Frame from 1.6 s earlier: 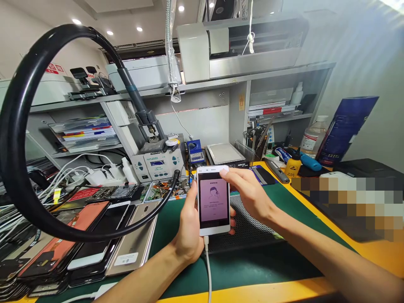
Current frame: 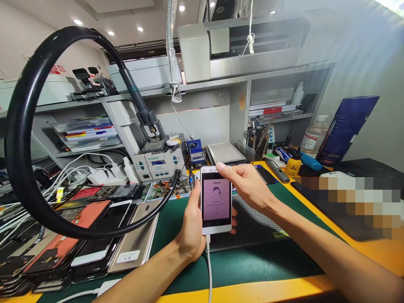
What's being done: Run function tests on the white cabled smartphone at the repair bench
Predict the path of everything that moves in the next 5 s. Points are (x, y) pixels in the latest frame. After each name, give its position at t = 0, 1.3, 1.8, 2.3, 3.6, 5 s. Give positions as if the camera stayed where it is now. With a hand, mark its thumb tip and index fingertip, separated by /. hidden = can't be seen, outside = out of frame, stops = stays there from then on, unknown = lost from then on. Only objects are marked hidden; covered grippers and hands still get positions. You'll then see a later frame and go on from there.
white smartphone with cable: (217, 200) (206, 192) (206, 192) (209, 191) stops
left hand: (201, 182)/(233, 197) (192, 176)/(220, 179) (192, 176)/(220, 180) (194, 176)/(224, 187) (195, 174)/(221, 179) (196, 176)/(222, 177)
right hand: (216, 165)/(223, 195) (211, 209)/(202, 186) (213, 208)/(199, 183) (222, 196)/(208, 184) (212, 202)/(205, 184) (209, 197)/(209, 185)

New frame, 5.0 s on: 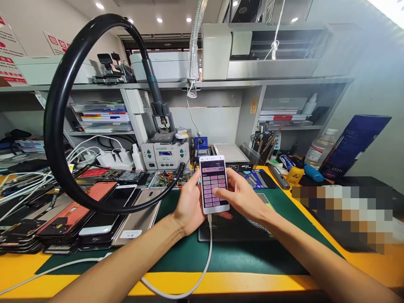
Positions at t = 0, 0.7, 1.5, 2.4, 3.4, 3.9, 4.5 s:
white smartphone with cable: (214, 184) (214, 184) (214, 185) (215, 187) (219, 193) stops
left hand: (202, 170)/(227, 174) (202, 171)/(228, 175) (202, 170)/(228, 179) (204, 170)/(231, 182) (209, 173)/(234, 186) stops
right hand: (213, 190)/(214, 180) (215, 187)/(214, 180) (218, 186)/(213, 179) (227, 167)/(219, 171) (206, 132)/(188, 145) (219, 118)/(195, 134) (235, 119)/(213, 132)

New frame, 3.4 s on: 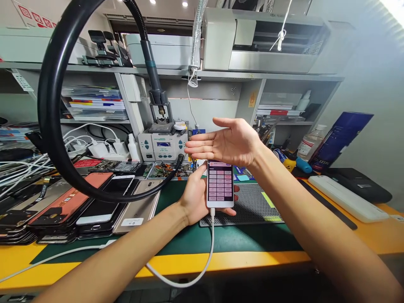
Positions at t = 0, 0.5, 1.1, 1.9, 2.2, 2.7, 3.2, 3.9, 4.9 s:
white smartphone with cable: (220, 181) (220, 179) (219, 178) (216, 170) (216, 170) (216, 171) (219, 173) stops
left hand: (211, 163)/(235, 175) (209, 162)/(236, 176) (207, 161)/(235, 175) (207, 163)/(227, 164) (212, 174)/(226, 167) (205, 160)/(229, 164) (204, 159)/(231, 171) (205, 161)/(232, 173) (215, 168)/(232, 173)
right hand: (210, 121)/(191, 134) (223, 107)/(198, 123) (239, 108)/(215, 122) (227, 171)/(217, 168) (225, 180)/(213, 168) (216, 174)/(213, 168) unknown

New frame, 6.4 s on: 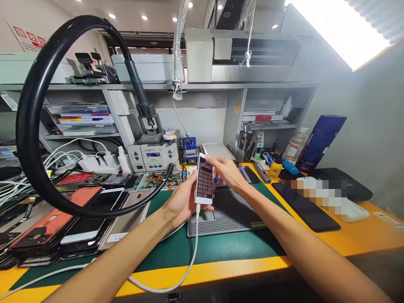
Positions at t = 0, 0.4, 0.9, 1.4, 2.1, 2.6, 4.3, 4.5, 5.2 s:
white smartphone with cable: (205, 179) (206, 183) (210, 176) (215, 184) (215, 184) (216, 185) (215, 194) (214, 192) (209, 184)
left hand: (199, 172)/(214, 178) (203, 175)/(210, 181) (195, 176)/(201, 177) (195, 178)/(202, 179) (211, 189)/(207, 179) (209, 188)/(207, 178) (227, 197)/(214, 183) (224, 193)/(216, 184) (202, 172)/(225, 181)
right hand: (205, 156)/(210, 170) (207, 160)/(209, 169) (217, 156)/(209, 162) (223, 156)/(208, 162) (224, 154)/(206, 162) (222, 152)/(204, 160) (216, 150)/(205, 165) (218, 151)/(207, 163) (217, 159)/(212, 160)

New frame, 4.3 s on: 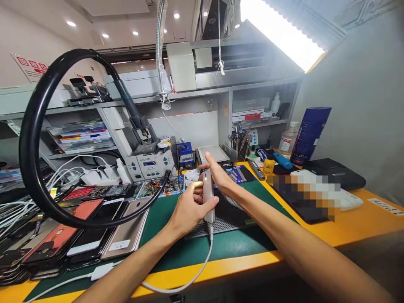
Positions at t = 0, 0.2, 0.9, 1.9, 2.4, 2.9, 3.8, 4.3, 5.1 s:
white smartphone with cable: (208, 195) (207, 194) (200, 187) (192, 185) (197, 181) (185, 173) (184, 178) stops
left hand: (218, 198)/(207, 185) (214, 194)/(209, 186) (192, 176)/(214, 182) (186, 173)/(209, 199) (185, 175)/(209, 175) (173, 169)/(197, 167) (175, 173)/(195, 169) (175, 174)/(196, 171) (172, 172)/(192, 169)
right hand: (206, 153)/(198, 168) (209, 154)/(200, 166) (209, 161)/(204, 163) (205, 163)/(199, 169) (204, 163)/(201, 170) unknown

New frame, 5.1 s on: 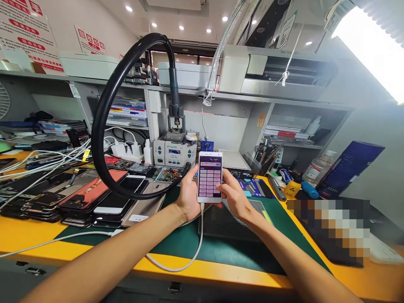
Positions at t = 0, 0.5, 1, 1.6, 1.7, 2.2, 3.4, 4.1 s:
left hand: (199, 166)/(220, 169) (198, 166)/(219, 170) (200, 166)/(222, 172) (201, 167)/(223, 175) (201, 167)/(224, 175) (201, 167)/(223, 173) (201, 166)/(222, 171) (200, 165)/(226, 175)
right hand: (218, 186)/(212, 180) (215, 180)/(210, 179) (219, 174)/(213, 181) (219, 171)/(215, 183) (220, 170)/(214, 183) (214, 185)/(210, 178) (213, 188)/(209, 177) (232, 184)/(230, 165)

